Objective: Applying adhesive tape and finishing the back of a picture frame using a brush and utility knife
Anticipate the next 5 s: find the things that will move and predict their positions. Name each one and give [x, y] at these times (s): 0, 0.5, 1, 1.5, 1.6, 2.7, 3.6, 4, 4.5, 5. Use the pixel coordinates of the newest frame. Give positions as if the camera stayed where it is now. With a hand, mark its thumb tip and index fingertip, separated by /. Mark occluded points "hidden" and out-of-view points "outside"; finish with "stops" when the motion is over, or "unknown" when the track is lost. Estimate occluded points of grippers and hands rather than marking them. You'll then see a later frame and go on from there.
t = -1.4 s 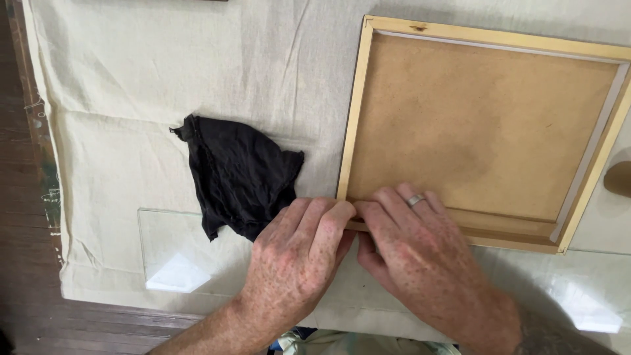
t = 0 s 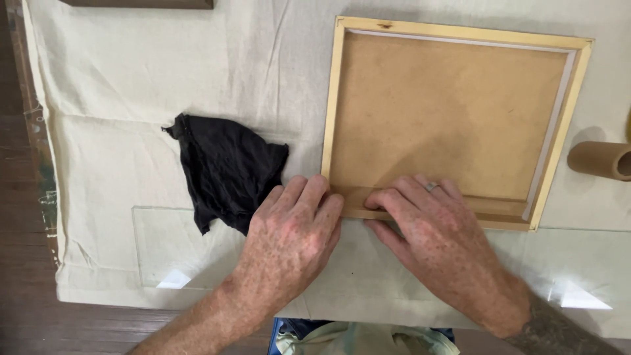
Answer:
black cloth rag: [229, 170] [229, 170] [229, 170] [229, 170] [229, 170] [214, 184] outside [463, 154] [444, 146] [410, 147]
left hand: [331, 200]/[326, 215] [336, 202]/[328, 215] [340, 210]/[333, 209] [344, 208]/[339, 208] [342, 210]/[339, 208] [136, 251]/[149, 219] outside/[499, 338] [425, 276]/[392, 222] [410, 264]/[390, 219] [408, 262]/[389, 215]
right hand: [369, 222]/[374, 206] [416, 226]/[423, 208] [461, 227]/[481, 212] [478, 230]/[525, 226] [482, 228]/[530, 229] [242, 296]/[232, 183] [620, 188]/outside [413, 215]/[394, 201] [392, 197]/[366, 193] [347, 189]/[328, 191]

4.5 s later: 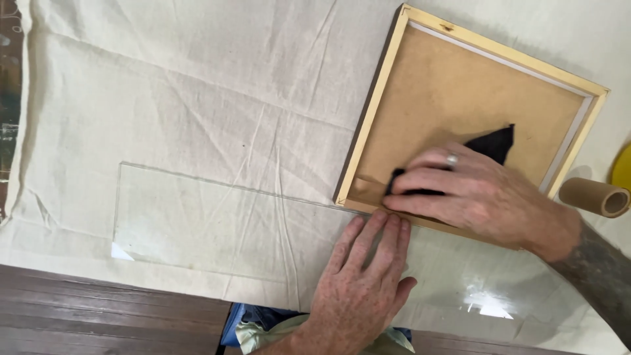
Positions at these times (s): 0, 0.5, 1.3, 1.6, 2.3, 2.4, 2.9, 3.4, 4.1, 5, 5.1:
black cloth rag: [463, 163] [433, 157] [430, 154] [427, 148] [428, 144] [430, 140] [420, 150] [410, 153] [433, 139] [432, 129] [456, 137]
left hand: [413, 271]/[406, 225] [411, 269]/[405, 221] [418, 280]/[405, 225] [428, 296]/[406, 224] [429, 291]/[404, 224] [429, 294]/[404, 225] [429, 291]/[404, 225] [431, 299]/[405, 227] [431, 294]/[403, 228] [426, 283]/[403, 227] [426, 282]/[404, 227]
right hand: [416, 205]/[389, 196] [378, 190]/[358, 188] [378, 177]/[376, 199] [370, 198]/[354, 196] [372, 199]/[361, 198] [367, 194]/[363, 198] [380, 203]/[362, 202] [358, 182]/[373, 181] [370, 197]/[371, 194] [402, 204]/[402, 218] [438, 204]/[422, 222]

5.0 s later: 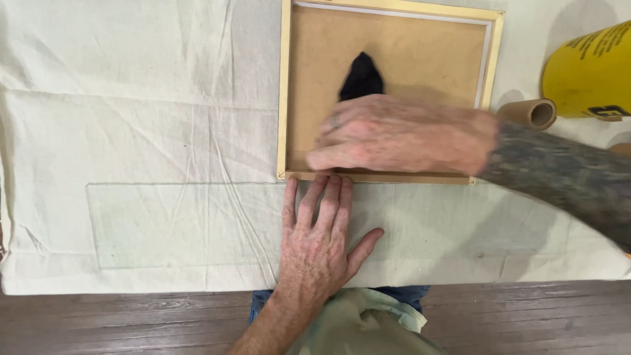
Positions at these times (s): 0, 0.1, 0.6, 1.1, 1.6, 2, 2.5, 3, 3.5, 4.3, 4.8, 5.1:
black cloth rag: [361, 87] [386, 89] [451, 101] [492, 60] [486, 98] [487, 110] [484, 144] [400, 136] [428, 132] [359, 114] [320, 105] [326, 107]
left hand: [382, 228]/[345, 179] [381, 227]/[345, 179] [382, 223]/[344, 179] [381, 229]/[342, 182] [376, 225]/[340, 182] [371, 214]/[341, 179] [376, 215]/[343, 177] [380, 218]/[343, 174] [378, 218]/[342, 173] [376, 221]/[339, 173] [385, 245]/[340, 172] [385, 245]/[341, 172]
right hand: [336, 157]/[338, 169] [374, 151]/[361, 170] [490, 162]/[456, 172] [511, 152]/[461, 141] [479, 162]/[446, 156] [486, 174]/[446, 166] [459, 181]/[452, 158] [377, 181]/[365, 156] [420, 185]/[403, 164] [355, 164]/[325, 159] [311, 145]/[288, 157] [320, 155]/[301, 158]

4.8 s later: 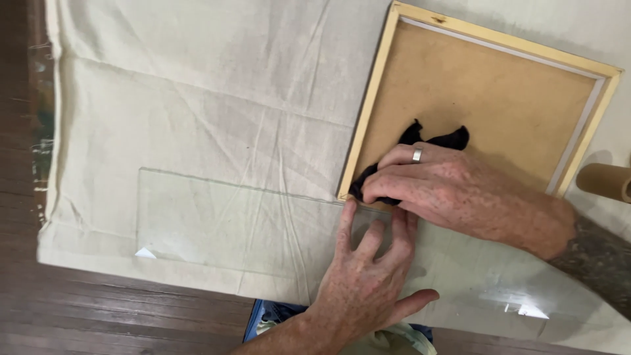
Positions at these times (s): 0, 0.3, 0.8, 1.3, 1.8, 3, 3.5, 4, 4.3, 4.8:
wooden picture frame: [475, 122] [475, 122] [475, 122] [475, 122] [475, 122] [515, 193] [544, 186] outside outside [470, 135]
black cloth rag: [414, 150] [416, 151] [435, 145] [531, 177] outside hidden hidden outside outside [451, 341]
left hand: [440, 296]/[409, 215] [440, 296]/[410, 215] [436, 291]/[412, 216] [438, 279]/[411, 217] [444, 269]/[424, 231] outside/[474, 290] outside/[462, 322] outside/[377, 276] unknown
right hand: [393, 187]/[370, 197] [396, 197]/[379, 198] [398, 192]/[381, 201] [526, 231]/[500, 229] outside unknown

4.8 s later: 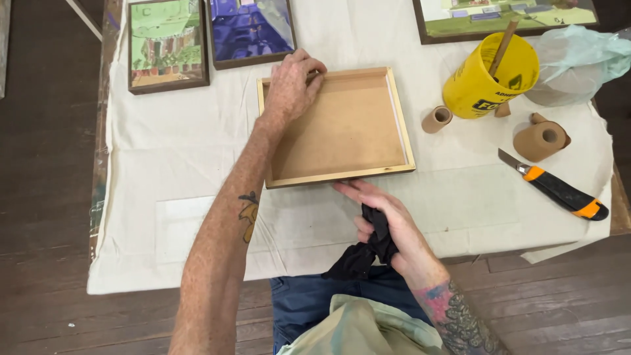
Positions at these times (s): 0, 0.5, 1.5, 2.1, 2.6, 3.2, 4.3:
black cloth rag: [367, 247] [368, 234] [188, 148] stops
small roll of brown paper tape: [437, 119] [437, 119] [437, 119] [437, 119] [437, 119] [433, 115] [359, 207]
left hand: [321, 75]/[323, 73] [320, 70]/[325, 64] [244, 199]/[217, 155] [268, 258]/[267, 193] [269, 245]/[264, 176] [431, 132]/[445, 104] [340, 224]/[339, 182]
right hand: [360, 198]/[348, 182] [364, 180]/[348, 170] [414, 284]/[407, 248] [446, 240]/[453, 170] [440, 241]/[455, 174] [488, 268]/[493, 241] [362, 229]/[358, 185]

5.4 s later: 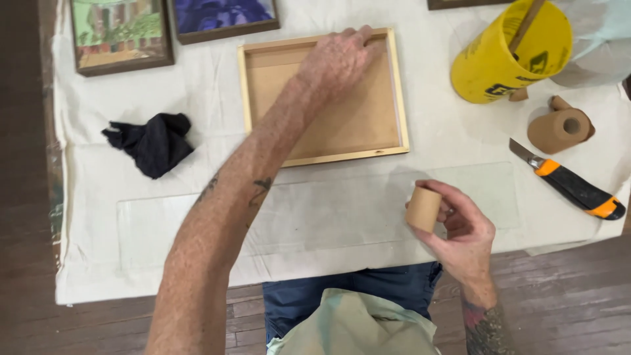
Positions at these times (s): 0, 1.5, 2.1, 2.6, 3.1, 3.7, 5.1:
small roll of brown paper tape: [423, 209] [437, 195] [360, 84] [359, 66] [363, 69] [362, 71] [301, 185]
left hand: [360, 55]/[371, 50] [358, 48]/[368, 55] [375, 91]/[374, 67] [370, 46]/[377, 56] [385, 43]/[391, 57] [389, 44]/[391, 50] [274, 202]/[264, 161]
right hand: [407, 221]/[425, 185] [425, 215]/[446, 172] [387, 131]/[400, 100] [399, 147]/[407, 119] [401, 148]/[411, 112] [398, 149]/[409, 112] [295, 210]/[298, 156]

